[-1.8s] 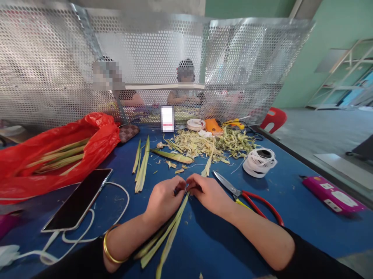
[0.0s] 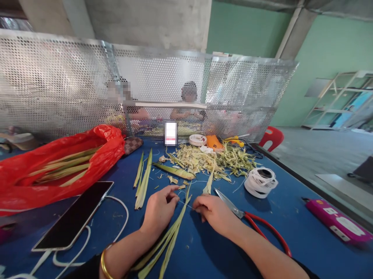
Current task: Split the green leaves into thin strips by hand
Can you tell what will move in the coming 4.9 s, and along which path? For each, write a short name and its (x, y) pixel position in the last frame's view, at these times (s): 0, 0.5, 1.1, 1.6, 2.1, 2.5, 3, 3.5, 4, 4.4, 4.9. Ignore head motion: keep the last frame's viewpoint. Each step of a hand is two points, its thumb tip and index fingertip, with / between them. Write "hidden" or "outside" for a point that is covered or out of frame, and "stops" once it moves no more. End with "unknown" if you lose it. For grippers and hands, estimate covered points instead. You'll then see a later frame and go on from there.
bunch of pale green leaf strips: (175, 228) (176, 229) (172, 235) (175, 235) (174, 243) (171, 249) (170, 253) (170, 250) (171, 246) (172, 240) (172, 245)
left hand: (176, 199)/(180, 192) (184, 192)/(182, 200) (184, 192)/(180, 199) (185, 203)/(184, 209) (191, 213)/(189, 218) (191, 217)/(190, 225) (193, 219)/(193, 227) (190, 211)/(190, 221) (190, 211)/(190, 215) (188, 213)/(189, 213) (184, 212)/(190, 213)
right hand: (200, 210)/(195, 214) (198, 211)/(198, 218) (193, 205)/(195, 214) (191, 212)/(195, 219) (191, 204)/(195, 212) (192, 206)/(192, 216) (192, 204)/(190, 210) (193, 211)/(184, 196) (193, 214)/(197, 220) (194, 208)/(188, 203) (194, 211)/(186, 209)

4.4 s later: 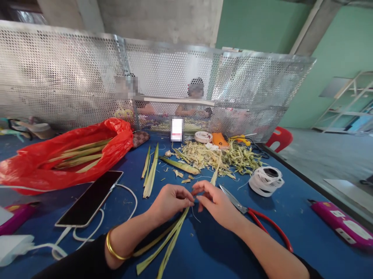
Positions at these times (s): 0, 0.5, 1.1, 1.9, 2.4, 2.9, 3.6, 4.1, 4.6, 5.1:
bunch of pale green leaf strips: (178, 225) (178, 229) (178, 231) (178, 224) (180, 218) (178, 228) (176, 227) (179, 224) (190, 220) (179, 204)
left hand: (193, 203)/(194, 203) (189, 202)/(194, 203) (192, 197)/(192, 202) (188, 193)/(188, 198) (189, 185)/(189, 192) (193, 190)/(190, 199) (192, 191)/(189, 198) (192, 191)/(190, 197) (204, 203)/(202, 202) (202, 190)/(196, 195)
right hand: (199, 199)/(194, 193) (199, 202)/(192, 199) (198, 201)/(191, 199) (205, 198)/(207, 201) (202, 195)/(203, 199) (203, 199)/(206, 202) (197, 195)/(199, 207) (195, 197)/(195, 200) (202, 188)/(204, 197) (202, 200)/(199, 208)

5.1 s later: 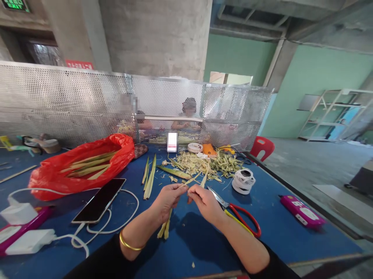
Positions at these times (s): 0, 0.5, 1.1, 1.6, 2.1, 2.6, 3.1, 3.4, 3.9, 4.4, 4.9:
bunch of pale green leaf strips: (173, 198) (166, 187) (168, 184) (169, 182) (168, 182) (169, 183) (172, 185) (170, 182) (171, 189) (174, 197) (179, 197)
scissors with red and yellow handles: (228, 207) (227, 207) (226, 214) (207, 223) (194, 223) (193, 224) (189, 217) (194, 215) (219, 205) (220, 218) (220, 218)
left hand: (190, 185)/(187, 191) (183, 179)/(181, 183) (181, 183)/(181, 185) (179, 182)/(179, 184) (177, 180)/(177, 182) (177, 182)/(178, 184) (177, 186)/(180, 188) (177, 182)/(177, 185) unknown
right hand: (190, 193)/(189, 200) (228, 211)/(229, 209) (233, 223)/(232, 204) (228, 226)/(198, 224) (212, 214)/(180, 222) (209, 215)/(177, 223) (202, 207)/(176, 216) (199, 207)/(184, 214) (224, 214)/(223, 203) (184, 178)/(185, 180) (186, 174)/(188, 179)

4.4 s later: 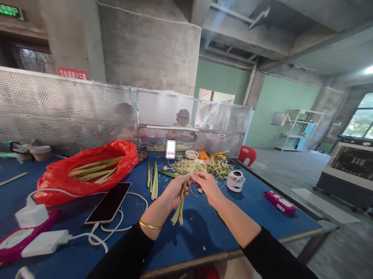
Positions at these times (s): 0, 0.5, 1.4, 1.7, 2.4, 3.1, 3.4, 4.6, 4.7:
bunch of pale green leaf strips: (184, 192) (188, 193) (193, 190) (193, 188) (194, 186) (191, 190) (188, 184) (184, 184) (184, 184)
left hand: (189, 175)/(192, 180) (195, 182)/(194, 185) (196, 180)/(195, 185) (194, 185)/(192, 186) (190, 179)/(188, 181) (187, 187)/(190, 181) (192, 187)/(193, 187) unknown
right hand: (192, 175)/(192, 178) (192, 173)/(194, 179) (194, 176)/(195, 180) (195, 175)/(196, 179) (194, 183)/(194, 184) (191, 182)/(195, 189) (195, 180)/(193, 181) (191, 188)/(191, 193) (192, 188)/(190, 193)

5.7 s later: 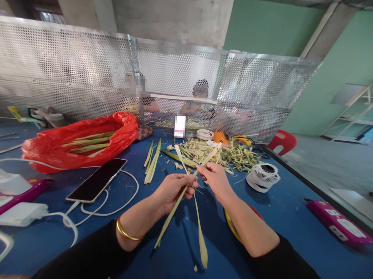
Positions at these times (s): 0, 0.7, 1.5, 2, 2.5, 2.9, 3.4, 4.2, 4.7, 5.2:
bunch of pale green leaf strips: (192, 182) (191, 182) (186, 180) (187, 181) (187, 183) (186, 184) (183, 178) (192, 188) (190, 187) (184, 191)
left hand: (195, 177)/(197, 180) (196, 177)/(197, 181) (191, 175)/(193, 179) (193, 177)/(193, 186) (193, 178)/(193, 184) (191, 178)/(193, 184) (189, 172)/(189, 176) (200, 187)/(200, 192) (199, 185)/(197, 190) (185, 173)/(186, 175)
right hand: (197, 166)/(202, 175) (200, 164)/(199, 173) (195, 170)/(192, 175) (194, 175)/(193, 181) (192, 178)/(193, 181) (193, 175)/(194, 182) (205, 168)/(201, 170) (192, 172)/(194, 179) (194, 172)/(193, 175) (185, 191)/(186, 197)

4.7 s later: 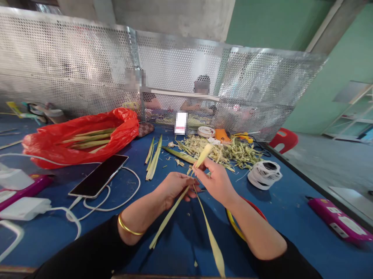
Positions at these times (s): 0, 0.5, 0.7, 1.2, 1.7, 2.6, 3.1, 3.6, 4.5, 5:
bunch of pale green leaf strips: (192, 184) (186, 187) (179, 182) (190, 177) (196, 176) (187, 180) (194, 174) (193, 168) (190, 169) (190, 168)
left hand: (200, 181)/(199, 186) (187, 170)/(188, 172) (187, 168)/(185, 168) (190, 170)/(193, 171) (195, 173)/(198, 169) (194, 171)/(193, 173) (203, 179)/(201, 180) (193, 164)/(193, 168) (192, 167)/(193, 172) (196, 169)/(194, 174)
right hand: (196, 169)/(195, 172) (187, 187)/(188, 194) (186, 191)/(185, 196) (197, 170)/(194, 172) (199, 166)/(200, 170) (191, 175)/(188, 177) (199, 166)/(200, 173) (200, 161)/(197, 164) (214, 156)/(209, 157) (201, 168)/(202, 175)

